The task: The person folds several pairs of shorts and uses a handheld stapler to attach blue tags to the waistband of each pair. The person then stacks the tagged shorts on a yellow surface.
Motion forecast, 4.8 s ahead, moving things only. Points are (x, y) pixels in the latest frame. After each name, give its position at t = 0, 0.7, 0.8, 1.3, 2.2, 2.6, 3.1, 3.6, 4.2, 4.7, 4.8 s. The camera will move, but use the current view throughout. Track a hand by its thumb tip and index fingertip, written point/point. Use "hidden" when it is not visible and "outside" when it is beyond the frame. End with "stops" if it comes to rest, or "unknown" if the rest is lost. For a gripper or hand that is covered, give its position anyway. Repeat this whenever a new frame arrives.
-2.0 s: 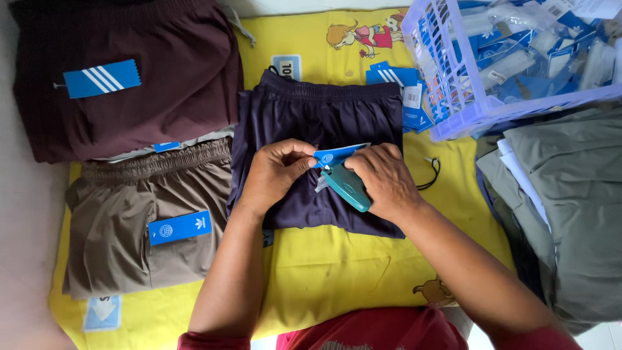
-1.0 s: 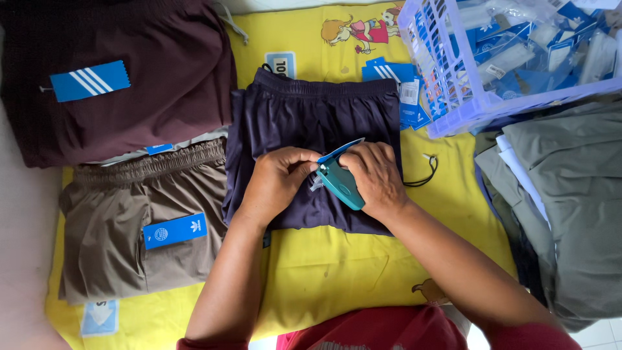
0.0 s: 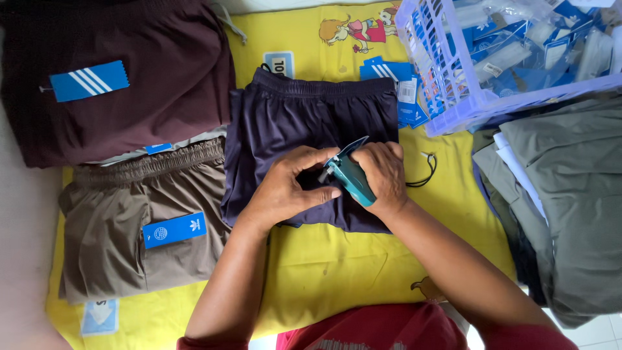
navy purple shorts: (313, 146) (313, 148) (313, 150) (320, 153) (324, 163) (323, 166) (307, 198) (283, 199) (242, 215) (114, 247) (96, 260)
blue tag with trefoil logo: (349, 148) (348, 146) (350, 150) (341, 172) (176, 255) stops
teal tagging gun: (353, 181) (356, 181) (361, 183) (407, 184) (458, 193) stops
left hand: (338, 194)/(339, 148) (329, 179)/(324, 133) (326, 178)/(327, 135) (321, 177)/(325, 140) (262, 162)/(247, 162) (270, 168)/(232, 152) (249, 187)/(237, 165) (204, 207)/(213, 170) (181, 211)/(195, 182) (44, 266)/(20, 218) (54, 260)/(39, 219)
right hand: (345, 164)/(353, 161) (350, 165)/(352, 163) (355, 175)/(355, 163) (406, 182)/(407, 165) (373, 146)/(398, 119) (361, 139)/(366, 127) (353, 154)/(360, 133) (341, 158)/(355, 116) (309, 162)/(284, 136) (193, 199)/(169, 152) (179, 215)/(147, 178)

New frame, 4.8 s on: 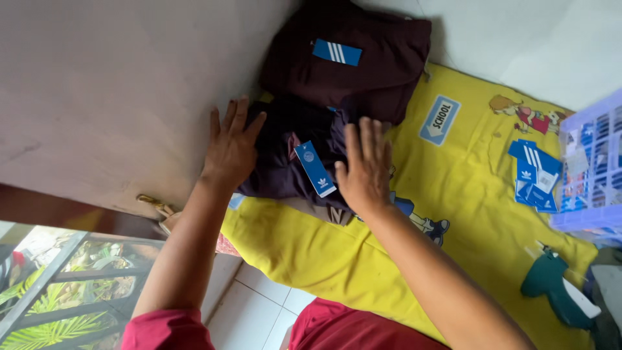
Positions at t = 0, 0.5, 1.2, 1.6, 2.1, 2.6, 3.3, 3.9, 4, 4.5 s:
navy purple shorts: (296, 151) (304, 153) (313, 151) (315, 157) (316, 163) (330, 156) stops
left hand: (250, 142)/(265, 113) (289, 160)/(281, 117) (312, 171)/(295, 126) (307, 178)/(299, 123) (299, 190)/(300, 137) (369, 177)/(371, 140) outside outside outside outside
right hand: (339, 161)/(348, 124) (311, 187)/(340, 152) (315, 186)/(337, 141) (311, 190)/(340, 143) (313, 203)/(324, 157) (552, 249)/(587, 227) outside outside outside outside

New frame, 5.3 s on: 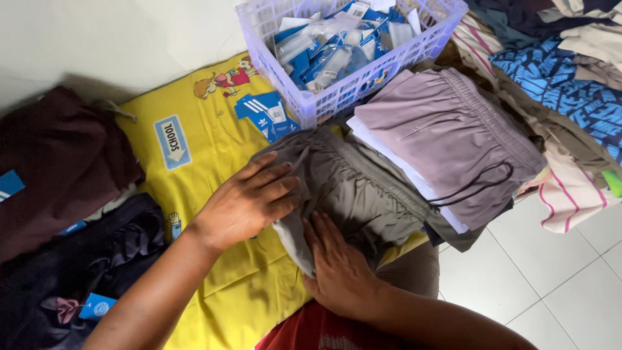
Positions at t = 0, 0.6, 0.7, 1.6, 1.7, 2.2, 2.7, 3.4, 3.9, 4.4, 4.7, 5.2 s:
gray shorts: (340, 199) (287, 214) (285, 216) (256, 233) (258, 231) (242, 208) (236, 207) (242, 209) (241, 209) (239, 210) (240, 211) (244, 211)
blue tag with three white stripes: (255, 107) (255, 107) (255, 107) (255, 107) (255, 107) (255, 107) (255, 107) (244, 102) (231, 107) (242, 189) stops
left hand: (288, 198)/(295, 200) (193, 179)/(231, 191) (206, 175)/(242, 190) (195, 215)/(188, 199) (201, 198)/(184, 183) (158, 188)/(151, 192) (219, 220)/(198, 177) (216, 201)/(212, 197) (210, 201)/(220, 187) (207, 193)/(208, 188) (202, 194)/(203, 187) (212, 196)/(209, 191)
right hand: (302, 274)/(305, 223) (279, 296)/(261, 252) (281, 299)/(260, 256) (302, 188)/(312, 156) (304, 180)/(304, 151) (269, 129)/(255, 127) (224, 203)/(230, 159) (247, 117)/(242, 109) (229, 100)/(227, 97) (235, 180)/(237, 186) (238, 180)/(240, 184) (236, 181)/(235, 184)

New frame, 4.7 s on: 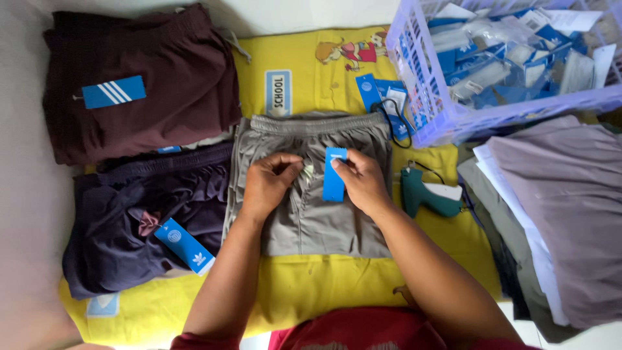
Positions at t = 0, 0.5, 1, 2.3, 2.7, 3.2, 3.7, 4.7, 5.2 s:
teal tagging gun: (427, 194) (427, 194) (427, 194) (427, 194) (427, 194) (427, 194) (427, 194) (417, 197) (387, 205)
blue tag with three white stripes: (335, 175) (337, 174) (340, 173) (317, 178) (316, 180) (318, 180) stops
left hand: (299, 165)/(301, 159) (307, 171)/(305, 165) (293, 162)/(300, 155) (296, 164)/(300, 160) (299, 166)/(303, 163) (308, 174)/(301, 154) (306, 171)/(297, 151) (303, 169)/(292, 145) (303, 171)/(293, 142)
right hand: (334, 164)/(334, 168) (335, 164)/(333, 167) (343, 161)/(344, 160) (338, 183)/(324, 190) (338, 189)/(323, 190) (340, 191)/(325, 192) (336, 189)/(324, 192) (428, 216)/(425, 178) (393, 210)/(393, 177)

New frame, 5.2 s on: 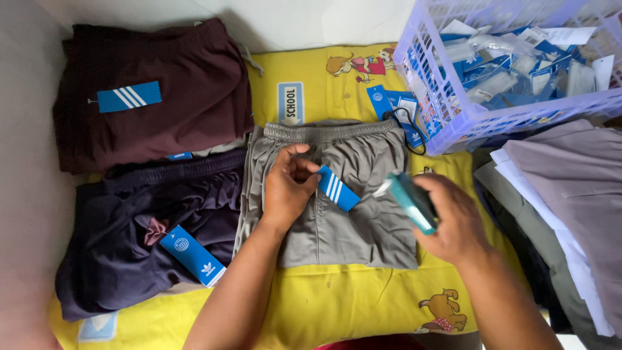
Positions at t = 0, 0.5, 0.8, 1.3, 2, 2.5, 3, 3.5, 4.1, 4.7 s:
teal tagging gun: (413, 203) (347, 195) (346, 193) (345, 194) (344, 191) (350, 194) (353, 198) (354, 194) (358, 195) (359, 198)
blue tag with three white stripes: (337, 189) (327, 183) (326, 181) (326, 184) (328, 189) (330, 195) (333, 202) (337, 201) (341, 205) (344, 208)
left hand: (318, 177)/(307, 148) (315, 177)/(303, 145) (315, 178)/(301, 144) (316, 179)/(306, 143) (306, 165)/(292, 142) (320, 173)/(296, 138) (325, 185)/(299, 135) (324, 179)/(299, 140) (328, 182)/(304, 135) (329, 195)/(310, 136)
right hand: (414, 215)/(414, 178) (367, 195)/(350, 177) (367, 191)/(348, 176) (365, 189)/(346, 177) (357, 176)/(346, 172) (351, 183)/(345, 173) (343, 190)/(344, 177) (343, 192)/(349, 174) (348, 189)/(349, 177) (343, 189)/(346, 180)

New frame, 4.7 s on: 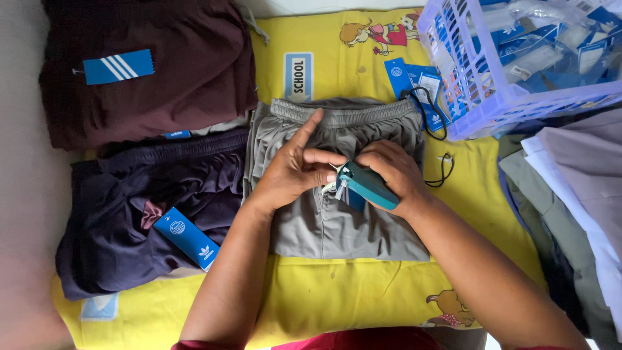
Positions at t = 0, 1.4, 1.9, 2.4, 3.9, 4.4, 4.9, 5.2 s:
teal tagging gun: (370, 186) (387, 193) (461, 190) (484, 194) stops
gray shorts: (337, 182) (337, 182) (339, 180) (346, 175) (190, 210) (148, 229) (160, 214) (156, 217)
blue tag with three white stripes: (353, 194) (345, 190) (107, 256) stops
left hand: (338, 181)/(318, 114) (332, 180)/(320, 116) (320, 155)/(309, 126) (294, 137)/(270, 115) (57, 187)/(73, 148) (70, 187)/(39, 137) (133, 200)/(110, 155) (131, 198)/(105, 157)
right hand: (353, 176)/(357, 166) (391, 186)/(385, 177) (486, 203)/(482, 181) (392, 140)/(422, 132) (252, 153)/(261, 115) (182, 187)/(168, 140) (157, 250)/(170, 186) (132, 258)/(145, 183)

